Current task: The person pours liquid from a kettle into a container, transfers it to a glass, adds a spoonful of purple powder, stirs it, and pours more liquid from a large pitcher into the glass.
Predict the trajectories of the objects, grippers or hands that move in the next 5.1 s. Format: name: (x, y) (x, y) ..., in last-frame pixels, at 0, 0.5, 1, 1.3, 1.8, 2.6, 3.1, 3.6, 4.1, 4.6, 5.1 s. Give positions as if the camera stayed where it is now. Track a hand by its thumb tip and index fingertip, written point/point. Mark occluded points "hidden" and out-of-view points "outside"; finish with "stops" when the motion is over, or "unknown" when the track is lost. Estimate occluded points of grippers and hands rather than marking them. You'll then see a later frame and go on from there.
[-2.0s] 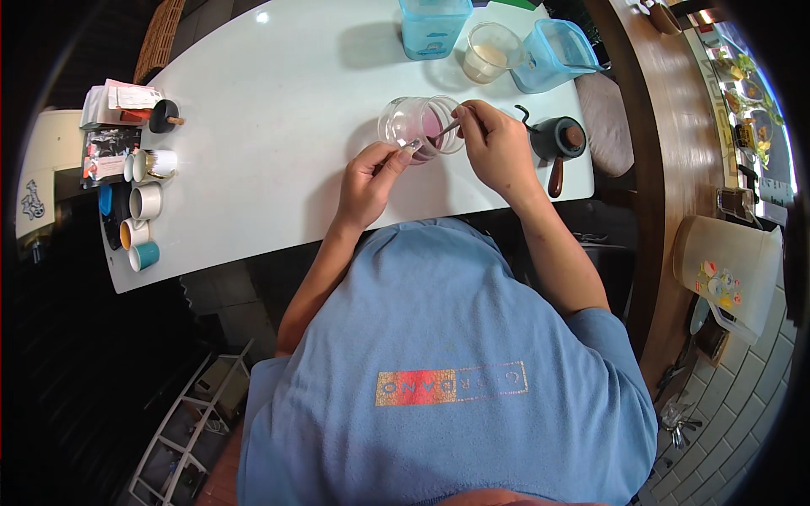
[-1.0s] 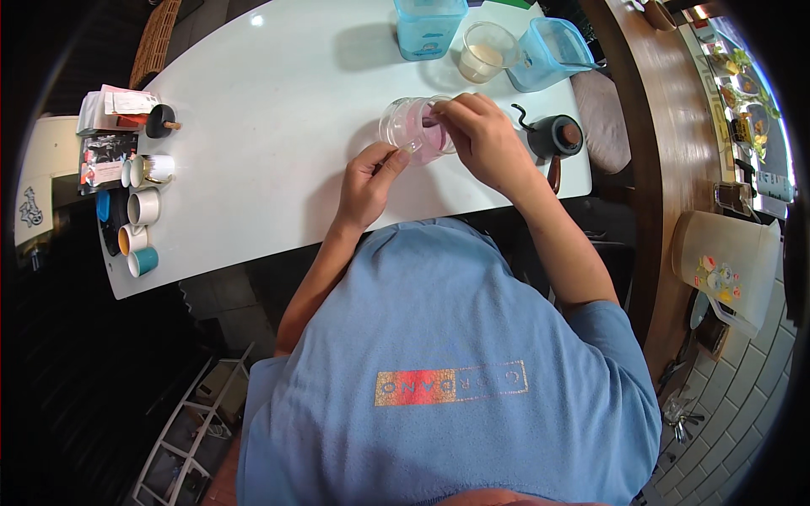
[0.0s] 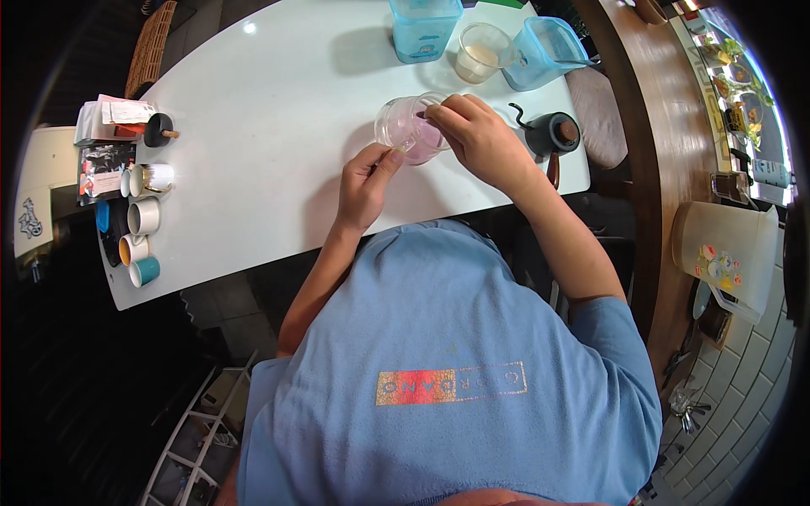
clear glass jug with handle: (411, 128) (408, 122) (404, 117) (414, 121) (406, 130) (404, 143) (392, 149) (417, 167) (488, 234) (557, 322) (589, 341)
metal spoon: (429, 116) (447, 97) (435, 113) (481, 105) (511, 160) (511, 151) stops
left hand: (398, 149)/(404, 157) (370, 141)/(376, 161) (363, 136)/(360, 164) (374, 138)/(372, 162) (366, 149)/(366, 173) (361, 162)/(362, 184) (351, 167)/(350, 188) (375, 180)/(366, 199) (451, 236)/(439, 251) (541, 320)/(522, 329) (572, 334)/(550, 341)
right hand: (439, 123)/(437, 112) (481, 103)/(475, 91) (482, 148)/(477, 132) (512, 153)/(506, 141) (534, 190)/(533, 180) (524, 179)/(524, 179) (520, 180)/(525, 180) (516, 187)/(524, 184) (523, 240)/(510, 216) (579, 328)/(570, 305) (630, 351)/(625, 330)

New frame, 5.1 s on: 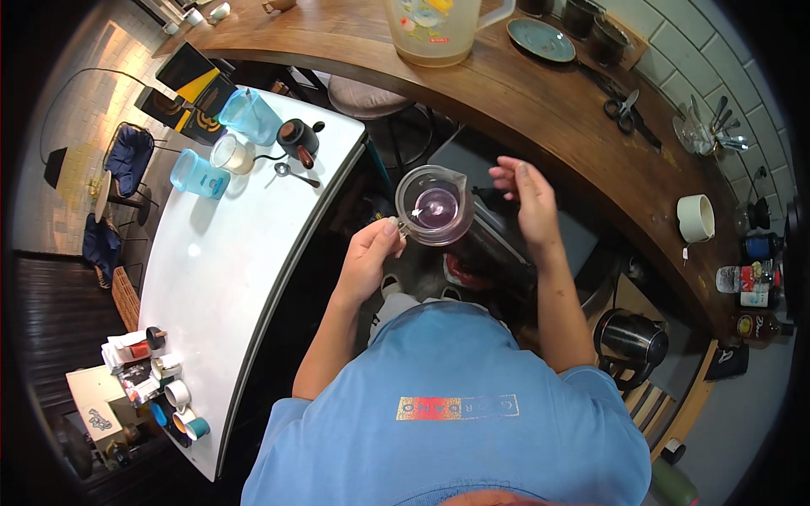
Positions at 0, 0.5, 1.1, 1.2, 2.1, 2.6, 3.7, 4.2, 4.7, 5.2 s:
clear glass jug with handle: (435, 205) (324, 196) (282, 195) (282, 196) (294, 192) (301, 191) (327, 181) (333, 175) stops
large translucent plastic pitcher with flower print: (433, 25) (433, 25) outside outside (334, 53) (328, 62) (353, 54) (357, 48) stops
left hand: (389, 220)/(396, 245) (287, 217)/(295, 243) (251, 221)/(265, 246) (250, 221)/(263, 247) (261, 222)/(279, 248) (269, 215)/(289, 242) (301, 199)/(322, 220) (307, 193)/(329, 212) (314, 191)/(333, 209) (307, 186)/(330, 206)
right hand: (522, 161)/(501, 156) outside outside outside outside outside outside outside outside outside

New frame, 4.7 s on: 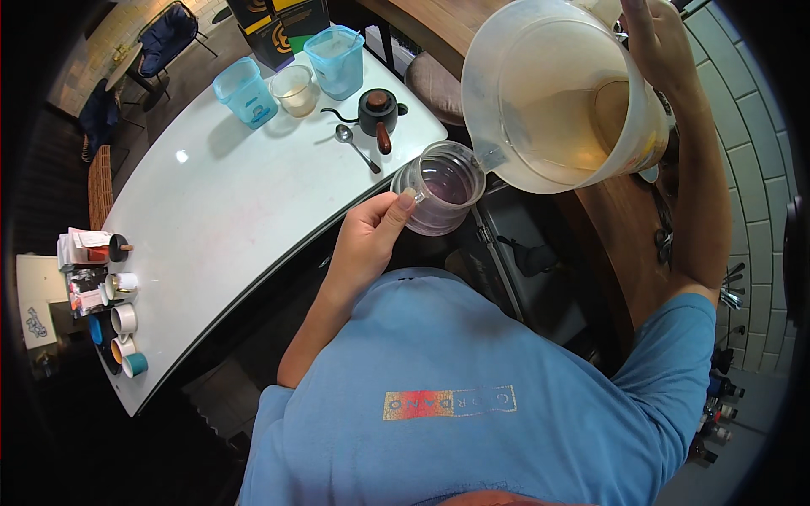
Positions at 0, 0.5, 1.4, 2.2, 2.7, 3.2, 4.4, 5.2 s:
clear glass jug with handle: (439, 188) (434, 185) (429, 184) (424, 188) (424, 190) (424, 187) (432, 182) (415, 183)
large translucent plastic pitcher with flower print: (564, 99) (558, 96) (553, 95) (547, 98) (542, 100) (541, 99) (549, 100) (530, 98)
left hand: (406, 195)/(411, 221) (403, 188)/(409, 216) (397, 189)/(404, 215) (392, 192)/(398, 222) (392, 195)/(405, 217) (395, 189)/(400, 219) (404, 184)/(412, 212) (385, 193)/(399, 216)
right hand: outside/(619, 28) outside/(611, 23) outside/(613, 28) outside/(604, 27) outside/(606, 31) outside/(602, 24) outside/(585, 25) outside/(581, 14)

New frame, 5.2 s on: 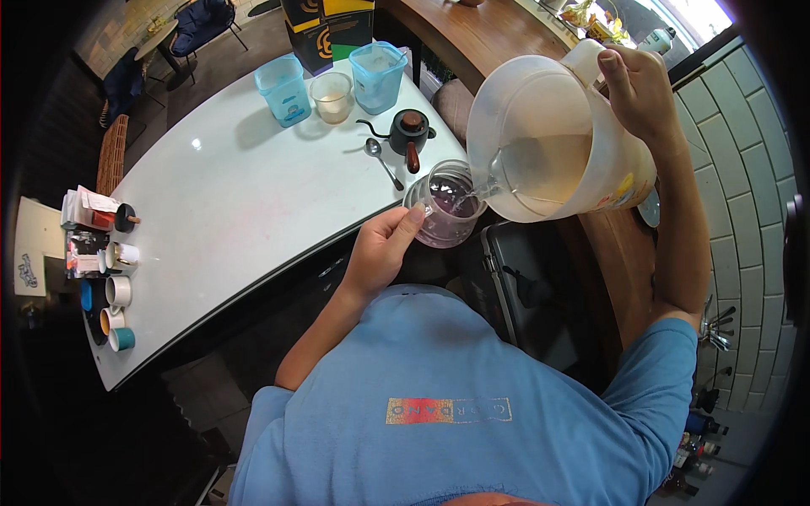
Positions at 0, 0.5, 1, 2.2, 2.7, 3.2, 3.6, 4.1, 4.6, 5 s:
clear glass jug with handle: (445, 204) (435, 200) hidden (427, 191) (431, 192) (432, 193) (432, 196) (436, 203) (439, 209) (442, 215)
large translucent plastic pitcher with flower print: (561, 140) (549, 134) (545, 128) (543, 127) (549, 129) (549, 134) (553, 138) (556, 144) stops
right hand: (598, 45)/(614, 69) (587, 36)/(601, 59) (582, 30)/(599, 59) (581, 32)/(600, 58) (586, 35)/(606, 63) (590, 42)/(605, 69) (599, 45)/(609, 73) (604, 52)/(611, 75) (600, 54)/(608, 75) (596, 54)/(598, 67)

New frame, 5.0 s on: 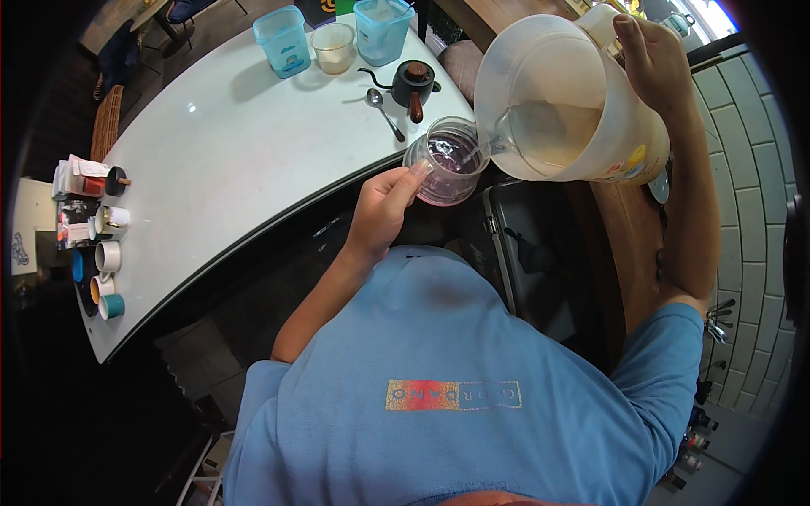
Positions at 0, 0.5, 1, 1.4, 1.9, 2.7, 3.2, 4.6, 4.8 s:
clear glass jug with handle: (447, 162) (452, 162) (458, 163) (462, 163) (464, 166) (465, 174) (460, 166) (448, 118) (450, 117)
large translucent plastic pitcher with flower print: (571, 101) (571, 99) (578, 103) (579, 107) (585, 114) (588, 124) (578, 124) (626, 101) (625, 102)
right hand: (616, 14)/(617, 30) (619, 15)/(636, 47) (628, 22)/(640, 52) (633, 28)/(637, 57) (638, 33)/(641, 66) (643, 48)/(648, 82) (658, 58)/(654, 84) (718, 135)/(689, 128) (716, 142)/(687, 130)

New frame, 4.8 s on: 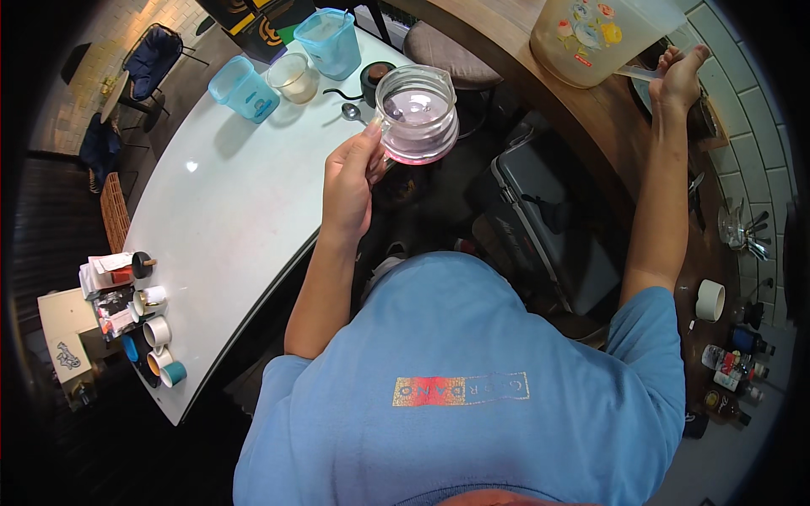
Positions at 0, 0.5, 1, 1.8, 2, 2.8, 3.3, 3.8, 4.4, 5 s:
clear glass jug with handle: (418, 116) (431, 121) (398, 156) (225, 246) (208, 243) (229, 226) stops
metal spoon: (363, 123) (363, 123) (363, 123) (363, 123) (363, 123) (354, 148) (238, 202) (238, 201) (240, 201) (233, 210)
left hand: (370, 122)/(372, 158) (377, 129)/(379, 167) (347, 185)/(358, 221) (226, 272)/(243, 292) (212, 265)/(226, 284) (231, 240)/(239, 258) (233, 238)/(245, 252) (234, 238)/(251, 244) stops
right hand: (702, 49)/(669, 44) (695, 49)/(665, 41) (656, 82)/(659, 78) (394, 129)/(409, 127) (404, 127)/(418, 129) (377, 123)/(376, 125) (235, 189)/(234, 186) (232, 202)/(230, 199) (228, 205)/(228, 201) (227, 210)/(224, 209)

